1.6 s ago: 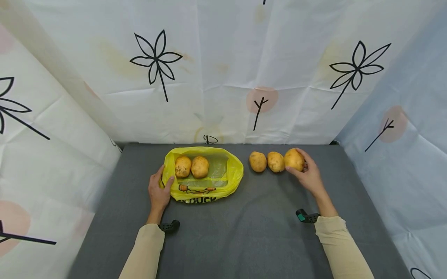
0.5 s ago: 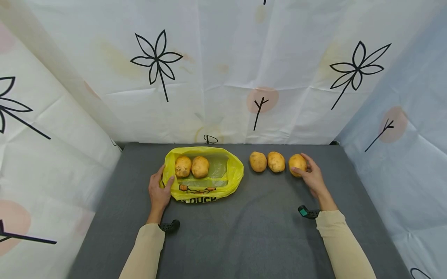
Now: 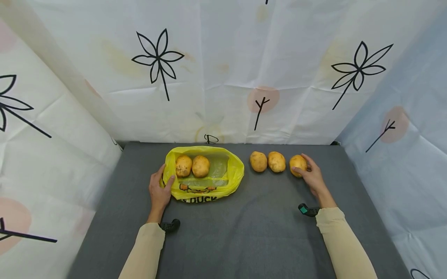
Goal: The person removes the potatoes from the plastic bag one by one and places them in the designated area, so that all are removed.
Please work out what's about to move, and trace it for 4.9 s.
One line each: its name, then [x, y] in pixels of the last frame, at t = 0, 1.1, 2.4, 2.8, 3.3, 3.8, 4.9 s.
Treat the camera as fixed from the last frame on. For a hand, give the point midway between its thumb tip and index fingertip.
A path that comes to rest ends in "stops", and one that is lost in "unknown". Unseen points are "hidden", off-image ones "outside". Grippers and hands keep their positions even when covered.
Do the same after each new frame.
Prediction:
right hand: [298, 160] [293, 157] [293, 156] [293, 156] [296, 155] [294, 152] [251, 159]

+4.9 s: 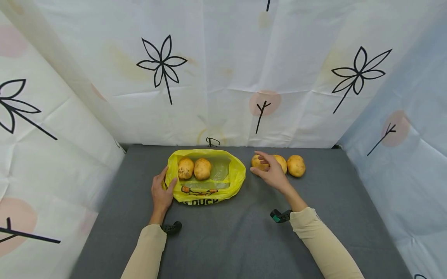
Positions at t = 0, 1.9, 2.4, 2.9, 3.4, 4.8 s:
yellow potato: [202, 169] [202, 169] [203, 168] [203, 168] [203, 168] [221, 166]

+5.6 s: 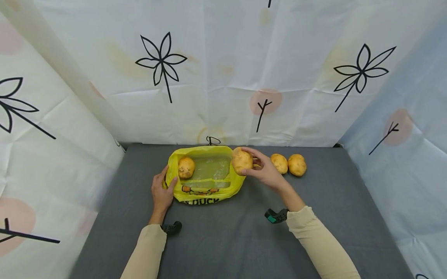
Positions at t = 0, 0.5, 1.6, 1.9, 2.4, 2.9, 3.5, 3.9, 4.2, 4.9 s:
yellow potato: [242, 163] [258, 162] [287, 164] [295, 165] [308, 161] [316, 162] [318, 165] [315, 165] stops
right hand: [240, 160] [256, 160] [288, 161] [296, 161] [312, 157] [321, 158] [323, 160] [319, 161] stops

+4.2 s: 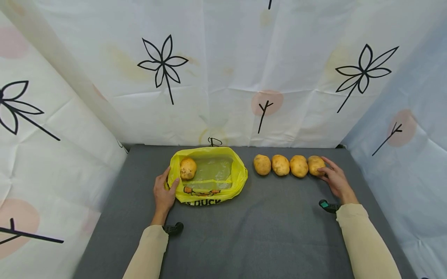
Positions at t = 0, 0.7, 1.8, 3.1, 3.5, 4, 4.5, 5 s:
right hand: [320, 162] [319, 161] [320, 163] [319, 160] [314, 158] [301, 158] [286, 158] [267, 159]

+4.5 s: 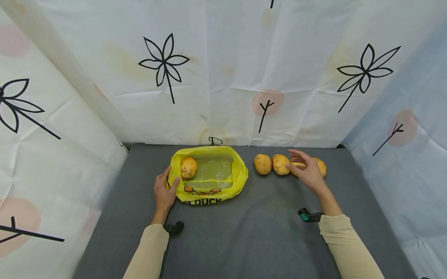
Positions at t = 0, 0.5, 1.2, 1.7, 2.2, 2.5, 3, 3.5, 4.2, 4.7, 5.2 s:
right hand: [287, 158] [268, 158] [244, 159] [226, 159] [209, 159] [202, 160] [193, 158] [187, 158] [182, 161] stops

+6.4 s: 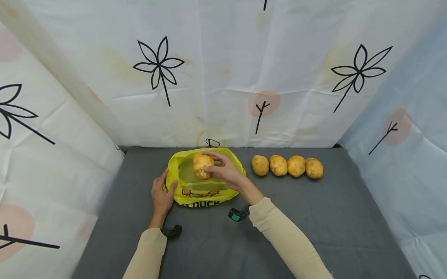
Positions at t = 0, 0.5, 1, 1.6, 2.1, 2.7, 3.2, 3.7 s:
yellow potato with dark spots: [204, 166] [219, 163] [235, 162] [256, 162] [268, 161] [285, 161] [298, 159] [308, 158]
right hand: [202, 161] [218, 157] [235, 156] [256, 156] [269, 156] [287, 155] [300, 153] [311, 153]

